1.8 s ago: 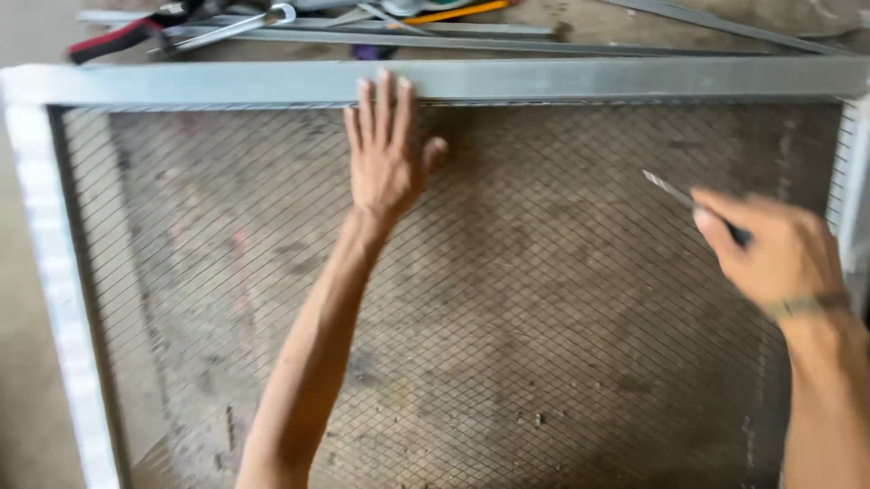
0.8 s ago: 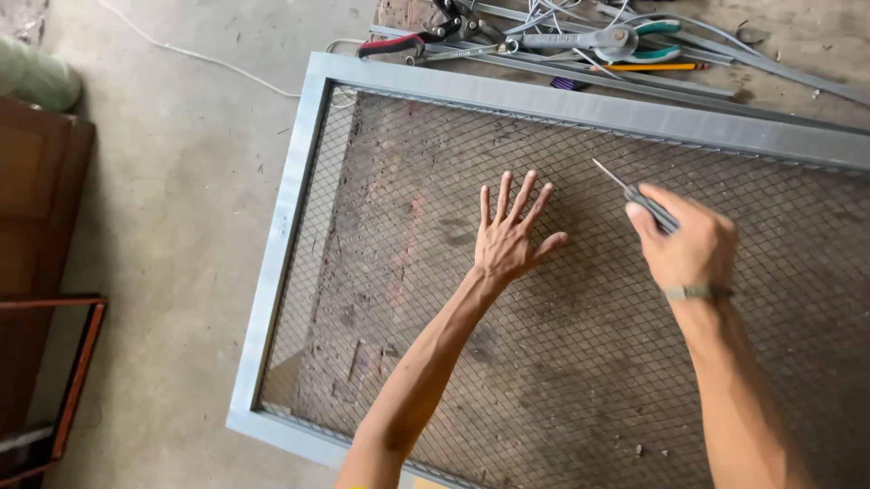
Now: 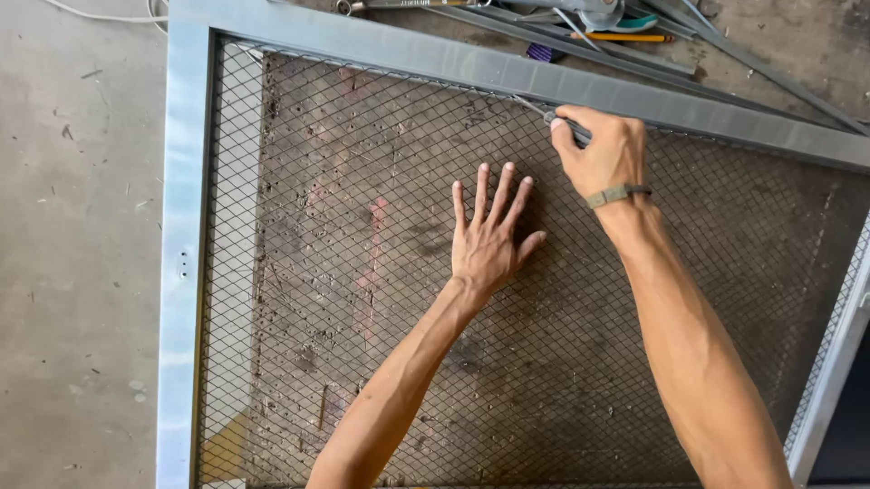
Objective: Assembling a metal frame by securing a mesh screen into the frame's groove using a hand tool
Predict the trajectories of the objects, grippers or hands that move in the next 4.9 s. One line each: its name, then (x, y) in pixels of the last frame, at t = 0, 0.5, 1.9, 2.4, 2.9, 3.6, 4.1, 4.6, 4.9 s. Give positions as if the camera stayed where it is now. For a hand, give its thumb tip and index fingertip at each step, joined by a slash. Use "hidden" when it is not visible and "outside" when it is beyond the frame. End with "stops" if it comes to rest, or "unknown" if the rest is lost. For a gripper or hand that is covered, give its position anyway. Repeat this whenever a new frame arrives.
flathead screwdriver with dark handle: (556, 120) (562, 124) (582, 112) (573, 94) (597, 114) (603, 102) (602, 97) (621, 100) (628, 110)
left hand: (545, 233)/(530, 178) (505, 113)/(497, 42) (529, 107)/(506, 52) (529, 105)/(505, 54) (544, 109)/(496, 41) (539, 105)/(491, 36) (541, 104)/(492, 34) (542, 104)/(490, 42) (542, 104)/(490, 44)
right hand: (559, 122)/(555, 109) (565, 123)/(565, 112) (588, 109)/(586, 100) (581, 91)/(569, 96) (608, 110)/(600, 103) (612, 100)/(603, 86) (607, 97)/(598, 93) (626, 99)/(620, 93) (635, 114)/(631, 101)

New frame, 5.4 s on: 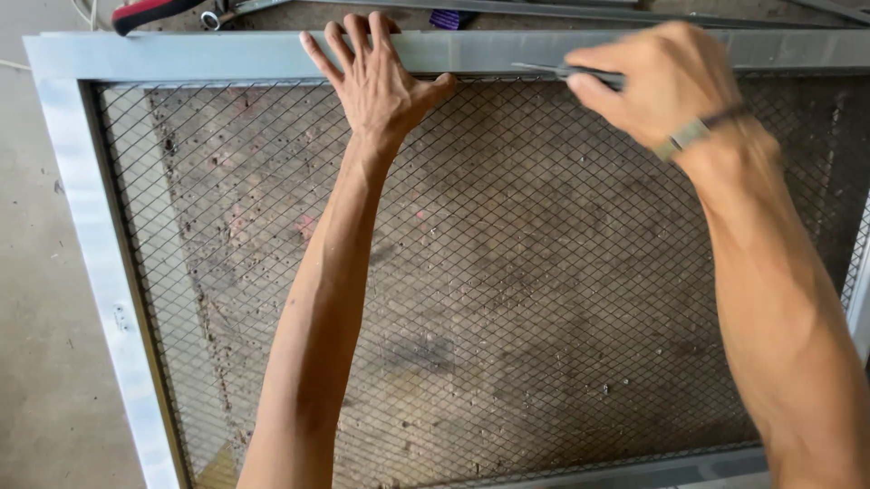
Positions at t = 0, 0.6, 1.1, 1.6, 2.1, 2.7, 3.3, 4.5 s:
flathead screwdriver with dark handle: (571, 72) (610, 373) (565, 474) outside (573, 478) outside outside (275, 352)
left hand: (453, 79)/(380, 25) (471, 265)/(444, 210) (404, 423)/(389, 379) (392, 462)/(368, 428) outside (59, 435)/(131, 383) (73, 337)/(175, 348) (124, 338)/(167, 316)
right hand: (577, 75)/(574, 56) (618, 395)/(621, 369) outside/(575, 465) outside/(593, 484) outside/(578, 471) outside outside (255, 358)/(285, 315)

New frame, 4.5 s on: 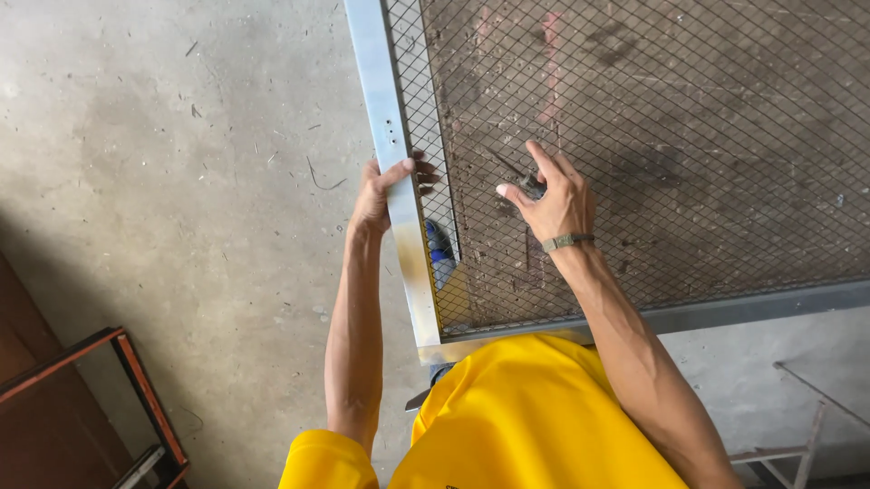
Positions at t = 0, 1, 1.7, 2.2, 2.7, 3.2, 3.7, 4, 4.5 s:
flathead screwdriver with dark handle: (525, 179) (618, 174) (590, 167) (581, 168) (587, 153) (567, 169) (575, 160) (619, 168) (628, 168)
left hand: (412, 161)/(424, 152) (549, 185)/(537, 149) (555, 192)/(546, 156) (587, 200)/(584, 134) (578, 199)/(583, 130) (569, 197)/(560, 125) (564, 191)/(559, 129) (565, 198)/(561, 125) (609, 202)/(617, 120)
right hand: (505, 187)/(533, 141) (605, 181)/(618, 159) (566, 189)/(584, 151) (578, 188)/(572, 160) (579, 161)/(585, 159) (567, 182)/(567, 166) (564, 183)/(567, 166) (604, 184)/(595, 163) (620, 184)/(612, 162)

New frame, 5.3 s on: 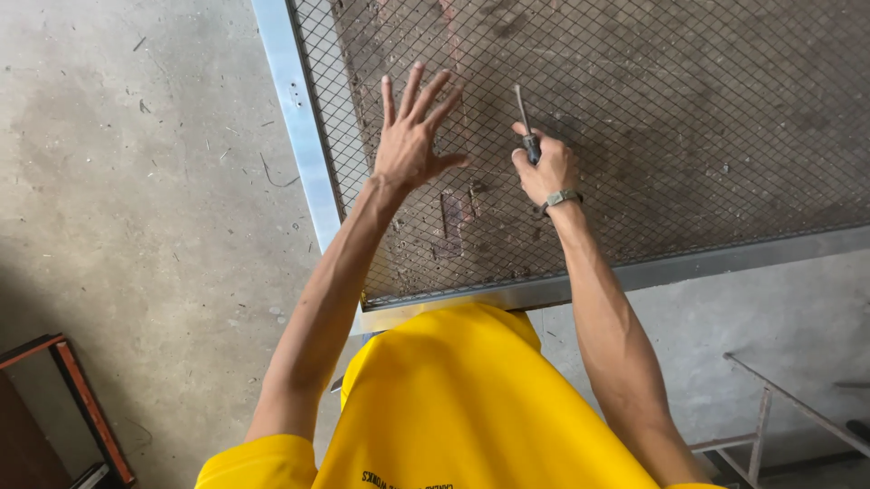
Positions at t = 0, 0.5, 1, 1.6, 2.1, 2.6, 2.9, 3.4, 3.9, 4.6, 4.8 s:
flathead screwdriver with dark handle: (529, 139) (481, 137) (478, 133) (465, 138) (461, 134) (471, 129) (451, 143) (445, 141) (436, 142) (588, 57) (601, 46)
left hand: (474, 164)/(463, 83) (457, 161)/(443, 86) (458, 164)/(448, 95) (456, 159)/(445, 93) (449, 164)/(449, 106) (454, 164)/(436, 100) (437, 164)/(420, 100) (432, 168)/(418, 101) (431, 170)/(424, 102) (457, 183)/(443, 115) (465, 185)/(446, 118)
right hand: (522, 151)/(513, 129) (476, 152)/(468, 132) (469, 156)/(465, 136) (464, 145)/(466, 122) (456, 149)/(460, 142) (463, 142)/(456, 132) (448, 154)/(440, 143) (442, 152)/(437, 136) (437, 153)/(441, 131) (582, 68)/(593, 28) (598, 60)/(600, 22)

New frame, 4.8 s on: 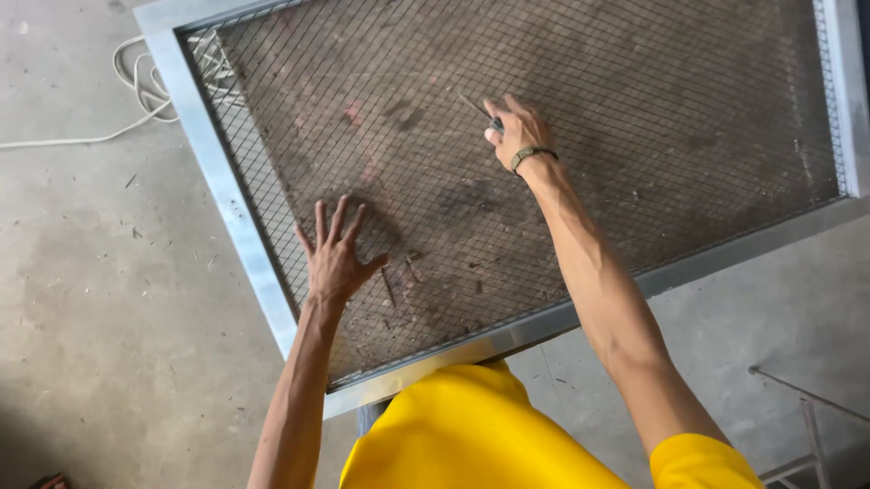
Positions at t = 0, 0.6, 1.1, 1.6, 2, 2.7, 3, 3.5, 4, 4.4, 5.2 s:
flathead screwdriver with dark handle: (493, 122) (543, 97) (681, 275) (727, 338) (796, 219) outside outside outside (852, 207) outside (863, 206)
left hand: (395, 258)/(367, 205) (401, 258)/(372, 206) (469, 307)/(459, 266) (520, 309)/(512, 271) (668, 233)/(664, 194) (770, 243)/(774, 205) (783, 253)/(795, 210) (819, 239)/(808, 196) (843, 233)/(810, 199) (829, 235)/(811, 201) (837, 234)/(813, 202)
right hand: (493, 133)/(487, 104) (544, 110)/(541, 82) (664, 263)/(664, 255) (712, 329)/(707, 335) (780, 223)/(783, 216) outside outside/(864, 213) outside/(861, 207) (858, 206)/(863, 215) outside/(868, 202) outside/(860, 208)

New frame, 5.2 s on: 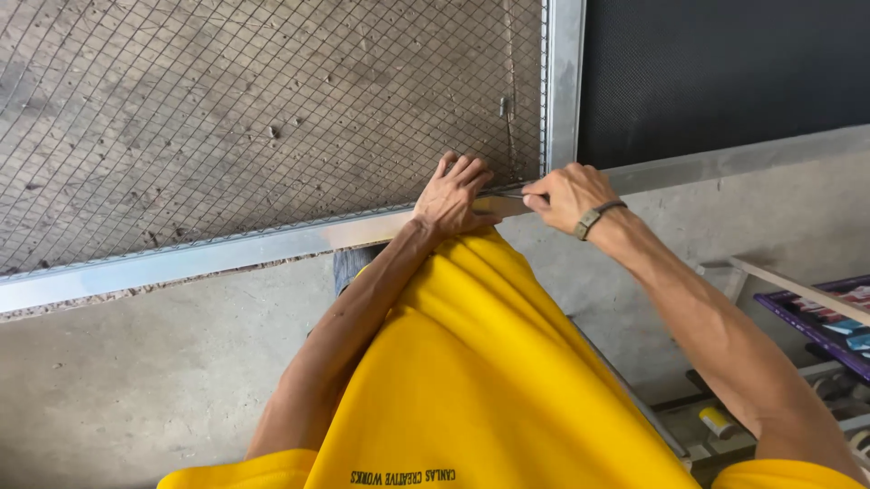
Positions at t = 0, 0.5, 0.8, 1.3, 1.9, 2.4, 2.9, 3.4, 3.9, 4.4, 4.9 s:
flathead screwdriver with dark handle: (526, 194) (517, 196) (500, 196) (502, 197) (501, 195) (587, 190) (599, 204) (578, 200) (563, 190) (568, 192) (540, 191)
left hand: (503, 221)/(489, 178) (499, 221)/(489, 179) (500, 222)/(489, 179) (501, 221)/(488, 178) (498, 219)/(489, 179) (494, 227)/(504, 166) (504, 224)/(525, 155) (505, 221)/(522, 163) stops
right hand: (537, 196)/(528, 195) (526, 198)/(520, 202) (509, 206)/(514, 213) (506, 193)/(517, 211) (504, 200)/(508, 207) (591, 205)/(586, 178) (595, 209)/(591, 191) (579, 205)/(573, 193) (568, 198)/(562, 191) (570, 196)/(565, 190) (547, 211)/(538, 215)

